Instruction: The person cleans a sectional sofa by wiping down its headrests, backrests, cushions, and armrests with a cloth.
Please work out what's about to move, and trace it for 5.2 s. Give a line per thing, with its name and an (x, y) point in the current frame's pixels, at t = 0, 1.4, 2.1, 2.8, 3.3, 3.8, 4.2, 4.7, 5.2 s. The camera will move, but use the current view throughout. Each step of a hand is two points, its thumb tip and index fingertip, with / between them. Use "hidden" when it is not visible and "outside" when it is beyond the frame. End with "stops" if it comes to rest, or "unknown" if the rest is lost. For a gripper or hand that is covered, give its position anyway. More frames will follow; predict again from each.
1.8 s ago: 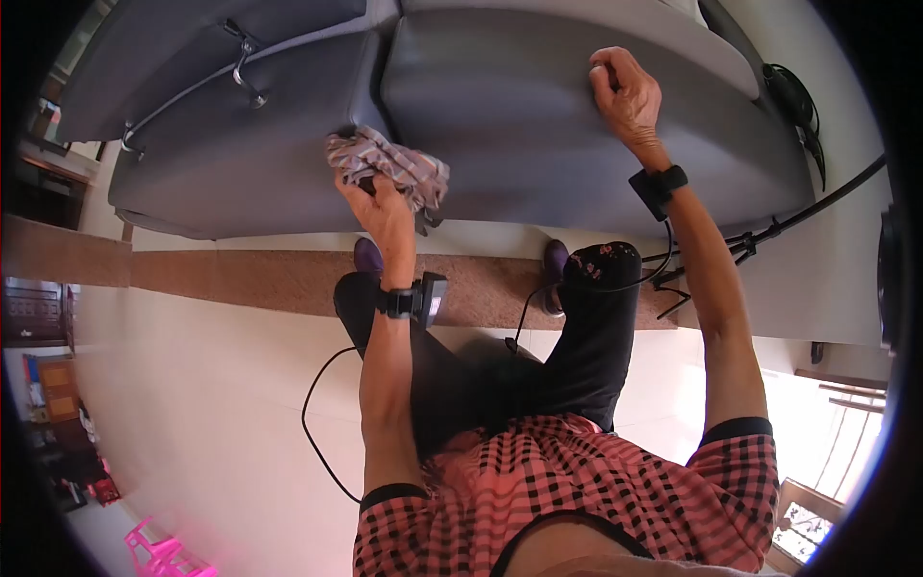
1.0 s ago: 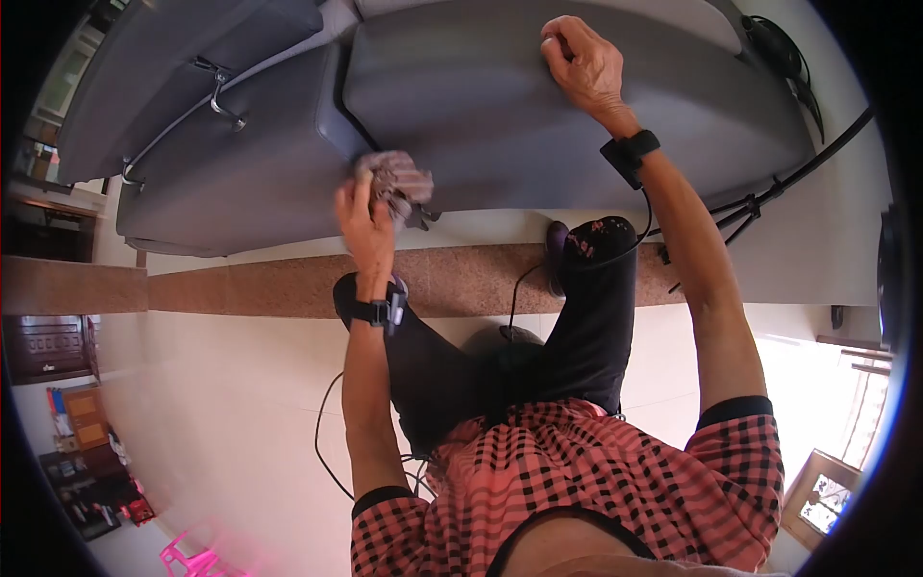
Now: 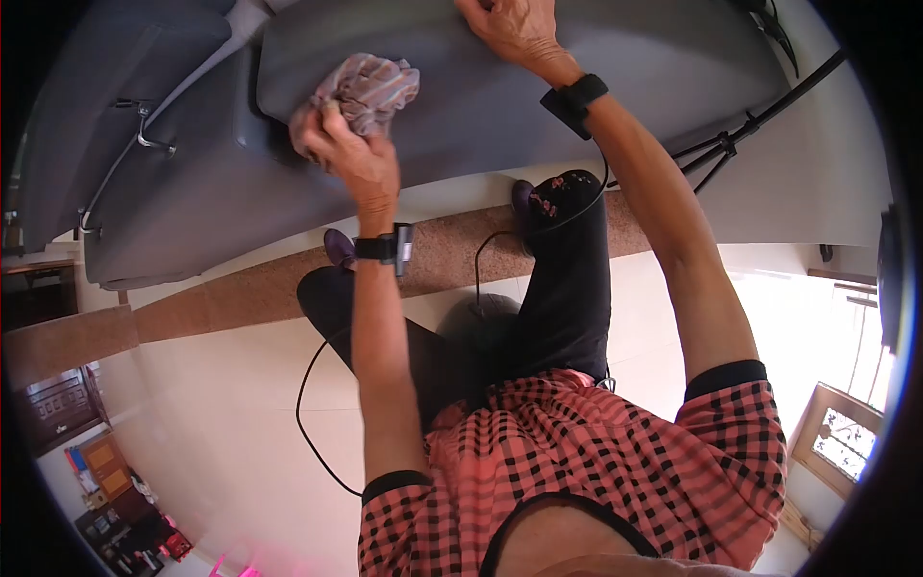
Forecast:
striped cleaning cloth: (361, 98) (417, 165) (442, 187) (390, 160) (393, 80) (466, 149) (464, 153) (356, 68) (289, 74)
left hand: (365, 127)/(334, 96) (405, 162)/(398, 157) (445, 192)/(439, 180) (375, 161)/(375, 153) (415, 96)/(378, 78) (475, 162)/(476, 143) (476, 165)/(472, 148) (299, 86)/(266, 62) (315, 13)/outside

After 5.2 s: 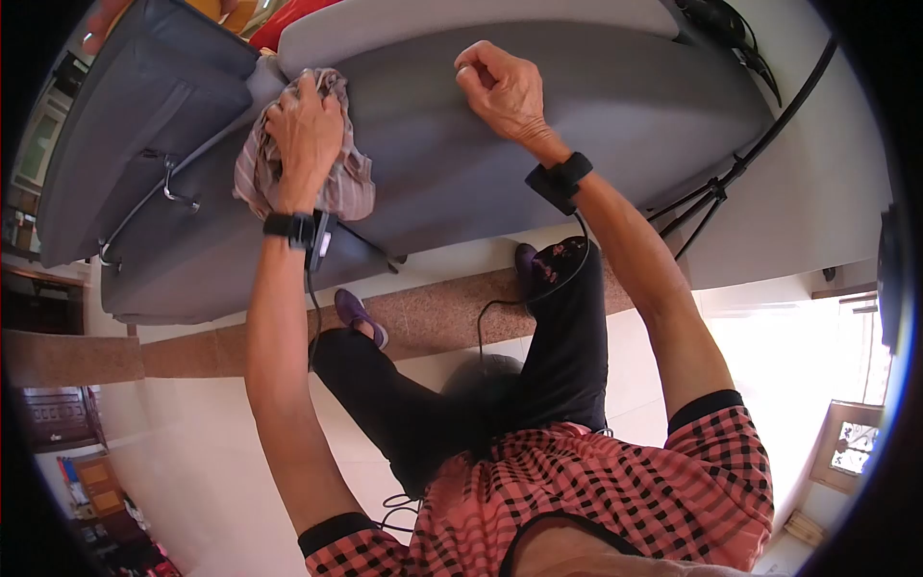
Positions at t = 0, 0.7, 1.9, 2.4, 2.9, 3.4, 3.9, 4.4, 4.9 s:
striped cleaning cloth: (306, 151) (397, 109) (452, 66) (615, 53) (689, 61) (705, 66) (689, 80) (499, 109) (690, 121)
left hand: (328, 95)/(306, 74) (377, 83)/(356, 45) (288, 140)/(274, 111) (286, 137)/(273, 111) (280, 145)/(272, 117) (277, 146)/(267, 121) (282, 138)/(275, 117) stops
right hand: (467, 69)/(466, 68) (475, 62)/(475, 62) (456, 49)/(431, 36) (629, 41)/(610, 24) (700, 52)/(698, 43) (720, 66)/(729, 71) (690, 80)/(694, 82) (448, 146)/(458, 96) (694, 138)/(704, 100)

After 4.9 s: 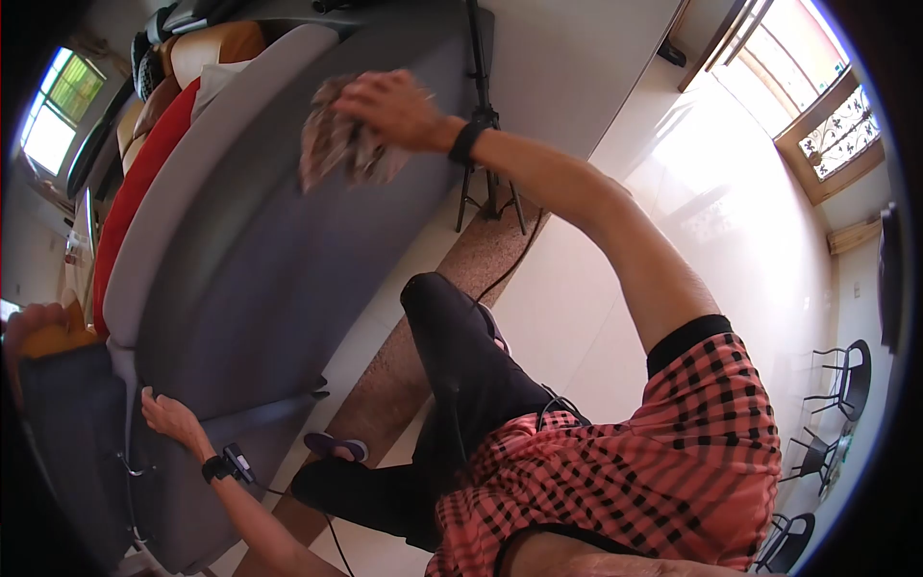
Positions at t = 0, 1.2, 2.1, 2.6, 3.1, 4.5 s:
striped cleaning cloth: (350, 133) (265, 316) (438, 202) (450, 165) (371, 285) (295, 259)
left hand: (156, 397)/(145, 387) (155, 395)/(143, 387) (154, 403)/(144, 392) (157, 416)/(148, 406) (158, 412)/(148, 403) (160, 402)/(151, 397)
right hand: (374, 135)/(338, 108) (253, 339)/(263, 294) (441, 163)/(454, 154) (441, 142)/(462, 131) (372, 280)/(375, 270) (257, 240)/(261, 216)

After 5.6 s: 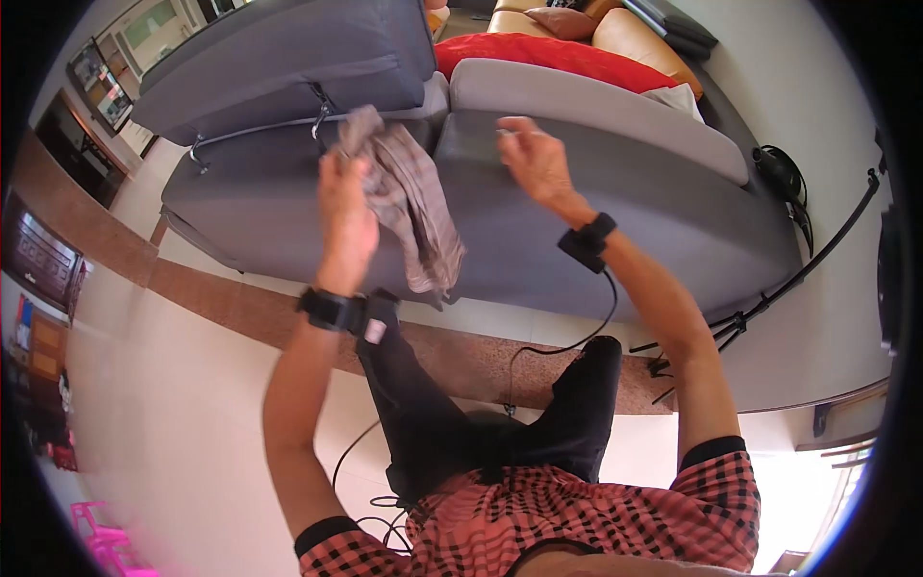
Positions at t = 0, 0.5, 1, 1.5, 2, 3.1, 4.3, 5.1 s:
striped cleaning cloth: (407, 199) (335, 96) (334, 100) (351, 119) (424, 46) (367, 129) (333, 124) (276, 125)
left hand: (360, 161)/(355, 140) (382, 102)/(378, 78) (310, 95)/(299, 82) (405, 99)/(374, 98) (467, 3)/outside (386, 125)/(383, 112) (379, 101)/(378, 81) (296, 89)/(289, 92)
right hand: (503, 138)/(505, 125) (545, 141)/(536, 129) (546, 144)/(537, 130) (543, 147)/(538, 133) (549, 148)/(542, 134) (546, 146)/(535, 135) (537, 147)/(527, 139) (536, 148)/(526, 141)

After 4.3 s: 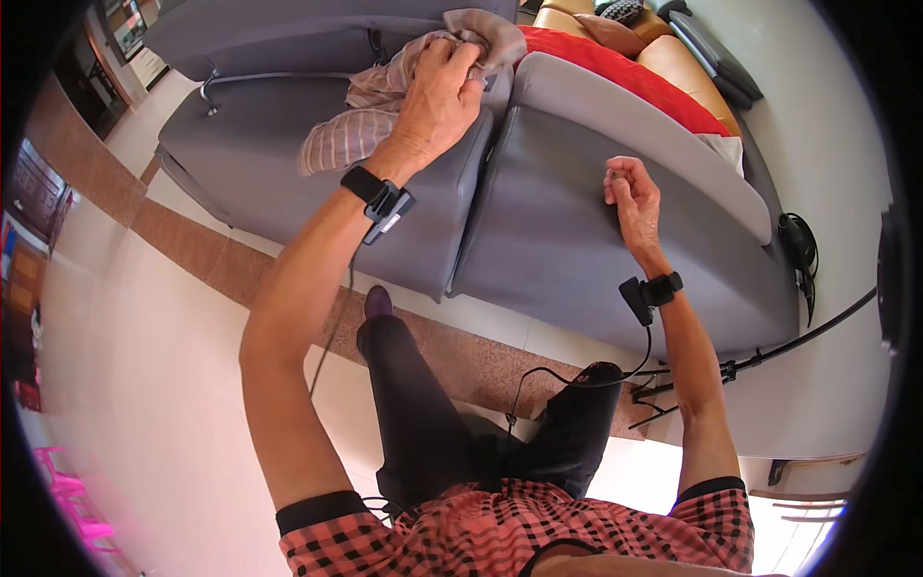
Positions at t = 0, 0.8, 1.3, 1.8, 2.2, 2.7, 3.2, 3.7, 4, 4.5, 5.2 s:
striped cleaning cloth: (404, 89) (315, 73) (366, 104) (322, 106) (350, 118) (361, 101) (375, 118) (417, 132) (408, 139) (397, 171) (327, 130)
left hand: (469, 77)/(476, 53) (351, 36)/(339, 39) (434, 99)/(431, 79) (299, 56)/(283, 63) (345, 69)/(343, 68) (333, 65)/(339, 64) (448, 81)/(418, 73) (502, 161)/(499, 136) (496, 157)/(490, 105) (421, 170)/(432, 144) (334, 104)/(350, 88)

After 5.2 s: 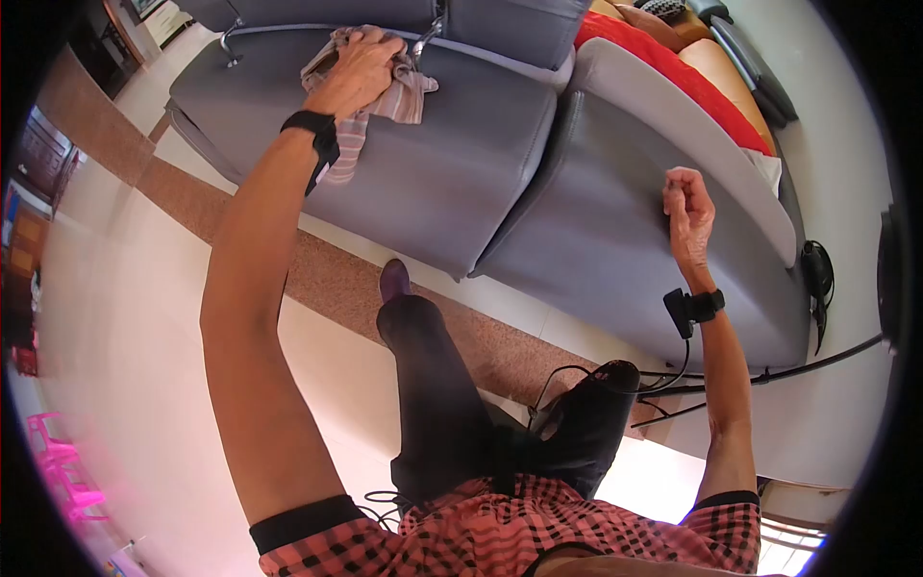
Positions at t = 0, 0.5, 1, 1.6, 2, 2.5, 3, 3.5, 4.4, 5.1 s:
striped cleaning cloth: (369, 89) (250, 105) (312, 122) (518, 182) (549, 163) (565, 191) (500, 268) (467, 187) (610, 215) (543, 170)
left hand: (380, 61)/(401, 45) (245, 89)/(237, 76) (286, 103)/(276, 82) (525, 192)/(541, 160) (555, 107)/(575, 83) (551, 202)/(583, 176) (475, 250)/(480, 224) (454, 199)/(441, 164) (580, 216)/(609, 173) (548, 179)/(558, 146)
right hand: (673, 184)/(668, 177) (667, 183)/(663, 174) (663, 185)/(663, 181) (670, 189)/(670, 185) (676, 191)/(673, 188) (677, 191)/(675, 185) (676, 187)/(674, 183) (671, 189)/(671, 184) (687, 192)/(683, 188) (682, 192)/(680, 186)

